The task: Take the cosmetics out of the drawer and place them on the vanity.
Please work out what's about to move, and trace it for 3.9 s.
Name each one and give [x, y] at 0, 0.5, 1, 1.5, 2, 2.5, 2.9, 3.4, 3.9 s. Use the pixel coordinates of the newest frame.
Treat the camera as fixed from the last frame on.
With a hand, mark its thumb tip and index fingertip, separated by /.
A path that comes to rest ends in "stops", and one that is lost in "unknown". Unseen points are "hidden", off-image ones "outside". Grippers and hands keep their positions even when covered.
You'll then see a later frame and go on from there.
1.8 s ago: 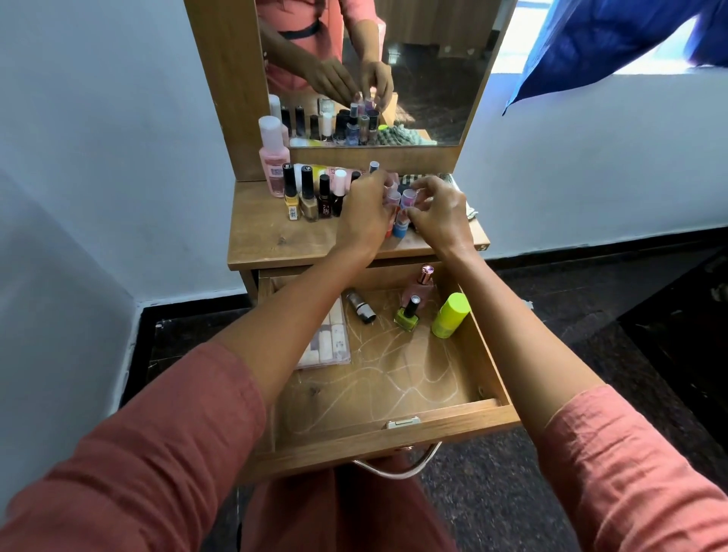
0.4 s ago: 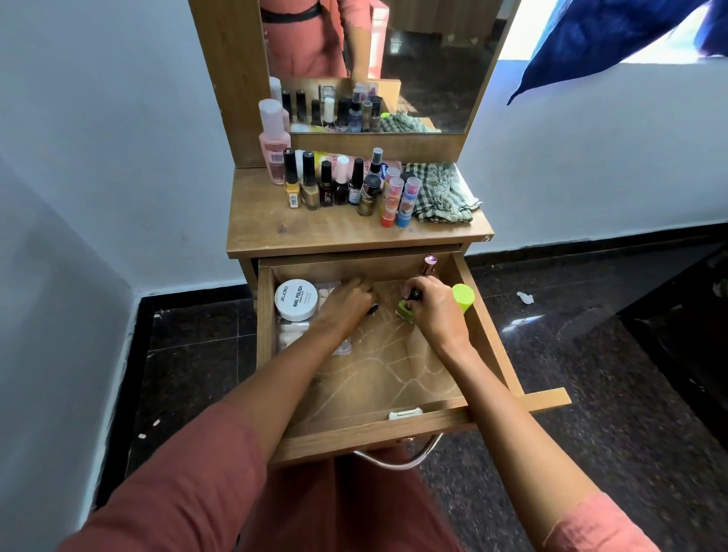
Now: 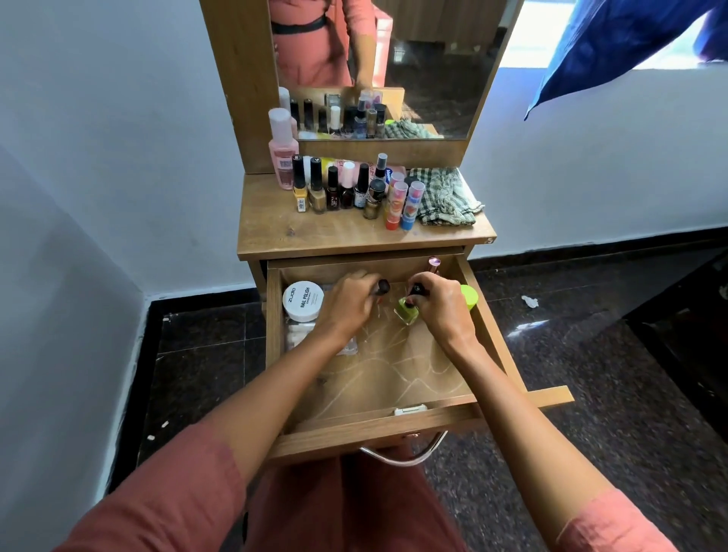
gray glitter nail polish bottle: [379, 290] [341, 220] [332, 201] stops
green nail polish bottle: [408, 306] [376, 248] [348, 206] [344, 203] [350, 197] stops
pink perfume bottle: [433, 269] [433, 269] [433, 269] [433, 269] [433, 269] [433, 269] [430, 275] [421, 288] [343, 233]
lime green cylindrical bottle: [468, 298] [468, 298] [468, 298] [468, 298] [468, 298] [454, 310] [455, 306] [448, 303] [402, 231]
left hand: [371, 289]/[380, 277] [350, 219]/[343, 199] [332, 196]/[331, 179] [333, 196]/[326, 177] [338, 222]/[341, 208] [389, 293]/[397, 270] [416, 289]/[417, 270] [411, 293]/[411, 276] [348, 240]/[341, 215]
right hand: [411, 297]/[410, 281] [376, 231]/[384, 210] [349, 186]/[355, 174] [349, 188]/[353, 166] [390, 213]/[385, 205] [441, 307]/[452, 274] [458, 315]/[453, 281] [443, 315]/[450, 283] [394, 241]/[415, 202]

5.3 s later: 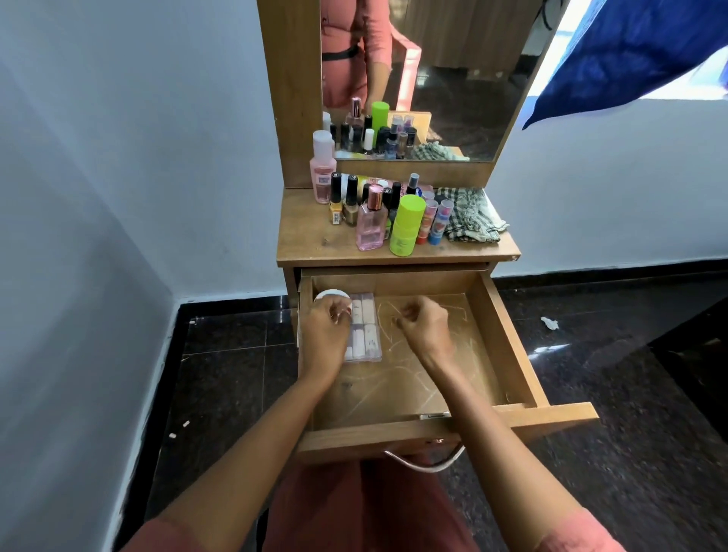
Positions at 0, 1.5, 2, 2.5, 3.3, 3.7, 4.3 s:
clear plastic cosmetics box: [355, 330] [376, 346] [389, 353] [345, 296] [299, 238] [304, 234] [305, 229]
round white jar: [332, 298] [357, 324] [377, 330] [326, 266] [283, 214] [289, 209] [289, 207]
left hand: [343, 307]/[347, 299] [365, 331]/[342, 326] [382, 336]/[366, 332] [326, 265]/[303, 272] [274, 210]/[269, 220] [279, 203]/[274, 202] [280, 225]/[278, 223]
right hand: [397, 318]/[402, 311] [390, 365]/[403, 343] [397, 347]/[411, 354] [363, 306]/[373, 286] [318, 262]/[325, 237] [323, 258]/[325, 234] [337, 261]/[333, 242]

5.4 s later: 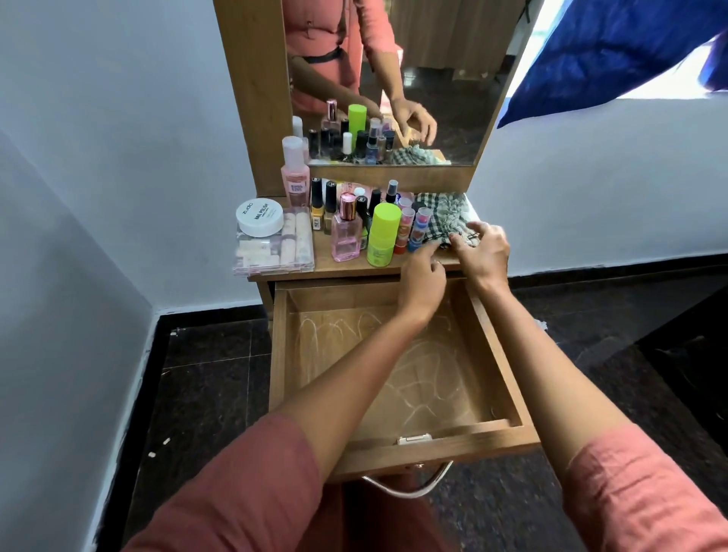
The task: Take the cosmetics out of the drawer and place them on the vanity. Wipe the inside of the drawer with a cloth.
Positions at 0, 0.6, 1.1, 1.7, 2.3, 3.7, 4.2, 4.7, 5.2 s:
checkered cloth: [446, 219] [447, 219] [460, 266] [409, 360] [353, 375] [325, 324] [324, 355] [323, 324] [401, 318]
left hand: [434, 261]/[436, 239] [442, 266]/[439, 242] [441, 283]/[437, 276] [402, 338]/[381, 302] [318, 339]/[326, 325] [285, 332]/[274, 301] [288, 334]/[276, 302] [285, 339]/[273, 307] [283, 340]/[274, 308]
right hand: [453, 232]/[467, 225] [442, 226]/[457, 231] [458, 268]/[463, 276] [405, 346]/[401, 344] [358, 363]/[364, 333] [298, 354]/[300, 314] [308, 382]/[299, 350] [303, 353]/[301, 316] [385, 337]/[388, 308]

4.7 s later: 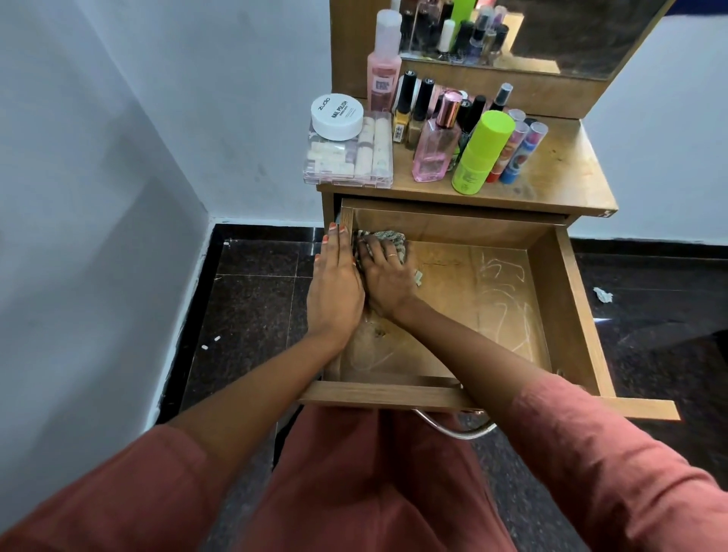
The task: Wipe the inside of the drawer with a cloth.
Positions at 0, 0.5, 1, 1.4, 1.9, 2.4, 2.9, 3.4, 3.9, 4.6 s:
checkered cloth: [384, 253] [471, 260] [463, 262] [475, 260] [509, 263] [518, 329] [508, 268] [448, 262] [395, 254] [381, 324]
right hand: [360, 279]/[363, 240] [451, 277]/[458, 247] [435, 273]/[444, 243] [453, 278]/[458, 245] [494, 282]/[504, 250] [497, 336]/[517, 306] [501, 279]/[504, 251] [422, 273]/[435, 238] [381, 270]/[382, 241] [399, 346]/[360, 345]

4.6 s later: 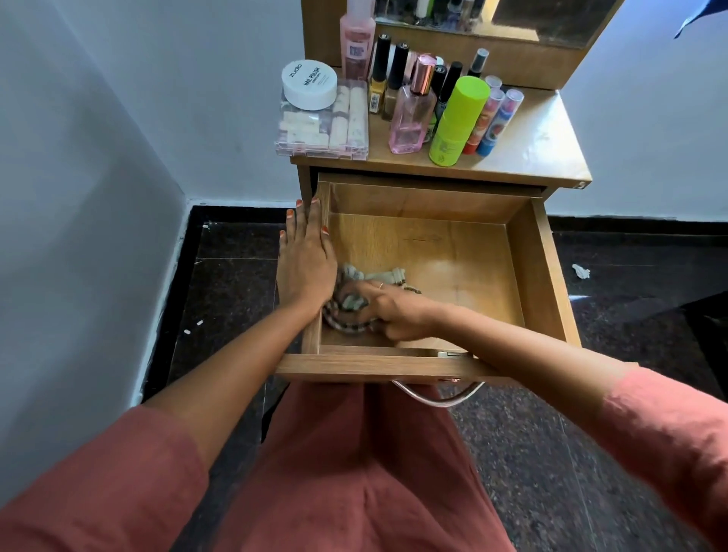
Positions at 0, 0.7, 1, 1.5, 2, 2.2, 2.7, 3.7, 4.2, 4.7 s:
checkered cloth: [359, 299] [375, 254] [362, 232] [354, 314] [385, 316] [447, 318] [397, 315] [481, 323] [459, 324] [346, 320]
right hand: [377, 320]/[339, 320] [382, 274]/[355, 255] [352, 248]/[339, 225] [368, 328]/[334, 337] [400, 332]/[368, 340] [462, 338]/[433, 345] [409, 336]/[386, 346] [511, 332]/[471, 338] [486, 331]/[453, 334] [369, 323]/[329, 329]

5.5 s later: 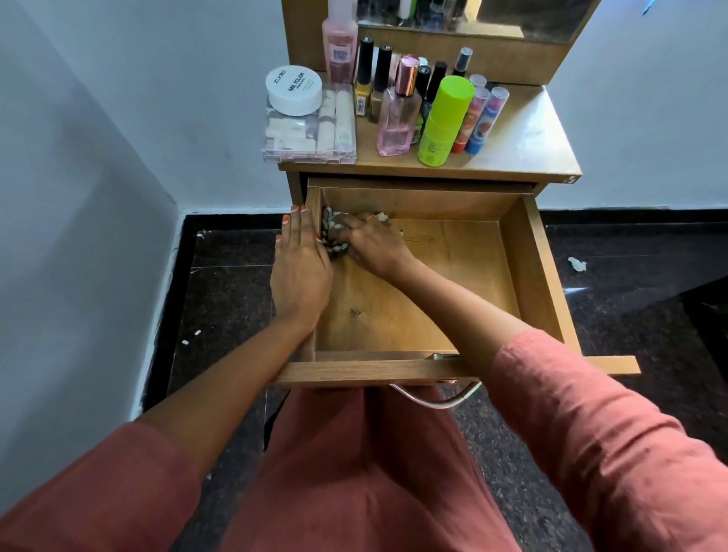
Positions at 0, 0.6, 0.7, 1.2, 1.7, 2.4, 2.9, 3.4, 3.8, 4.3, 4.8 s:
checkered cloth: [344, 231] [456, 232] [459, 232] [489, 305] [461, 308] [484, 307] [480, 291] [475, 239] [385, 228] [345, 245] [344, 324]
right hand: [350, 241]/[328, 226] [469, 249]/[451, 227] [476, 250]/[457, 228] [490, 325]/[484, 279] [461, 328]/[458, 283] [493, 330]/[483, 283] [499, 305]/[481, 267] [481, 245]/[481, 229] [383, 246]/[383, 230] [344, 265]/[339, 245] [369, 334]/[334, 349]

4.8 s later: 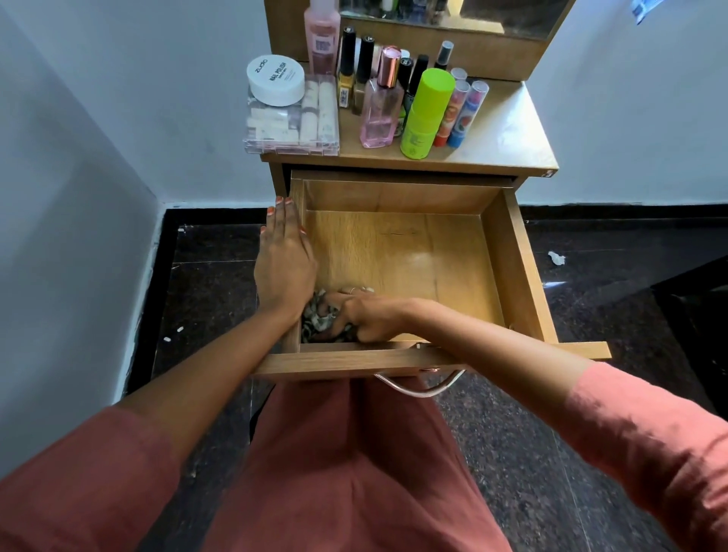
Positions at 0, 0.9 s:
checkered cloth: [330, 315] [396, 301]
right hand: [355, 325]/[320, 340] [397, 311]/[377, 293]

